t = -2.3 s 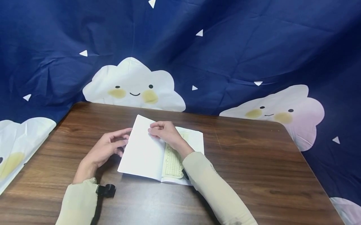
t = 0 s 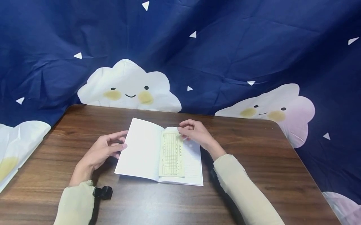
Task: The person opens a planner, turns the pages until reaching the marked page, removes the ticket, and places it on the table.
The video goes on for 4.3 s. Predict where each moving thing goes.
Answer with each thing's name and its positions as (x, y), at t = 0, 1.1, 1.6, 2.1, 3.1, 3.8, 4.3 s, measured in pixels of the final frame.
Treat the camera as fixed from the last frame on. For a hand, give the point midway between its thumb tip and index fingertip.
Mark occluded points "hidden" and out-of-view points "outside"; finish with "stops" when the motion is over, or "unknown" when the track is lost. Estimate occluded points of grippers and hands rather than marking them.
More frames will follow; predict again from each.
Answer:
pale yellow paper ticket: (171, 153) (173, 153) (176, 150) (177, 148) (195, 145) (215, 147) (228, 148)
right hand: (183, 128) (186, 139) (186, 137) (190, 134) (209, 133) (229, 135) (242, 136)

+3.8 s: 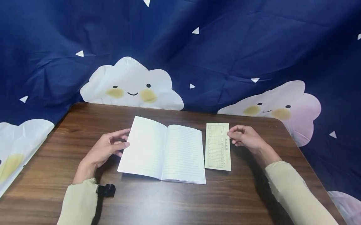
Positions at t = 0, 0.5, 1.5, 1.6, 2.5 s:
pale yellow paper ticket: (218, 146) (232, 147) (239, 152) stops
right hand: (232, 134) (245, 135) (249, 142) stops

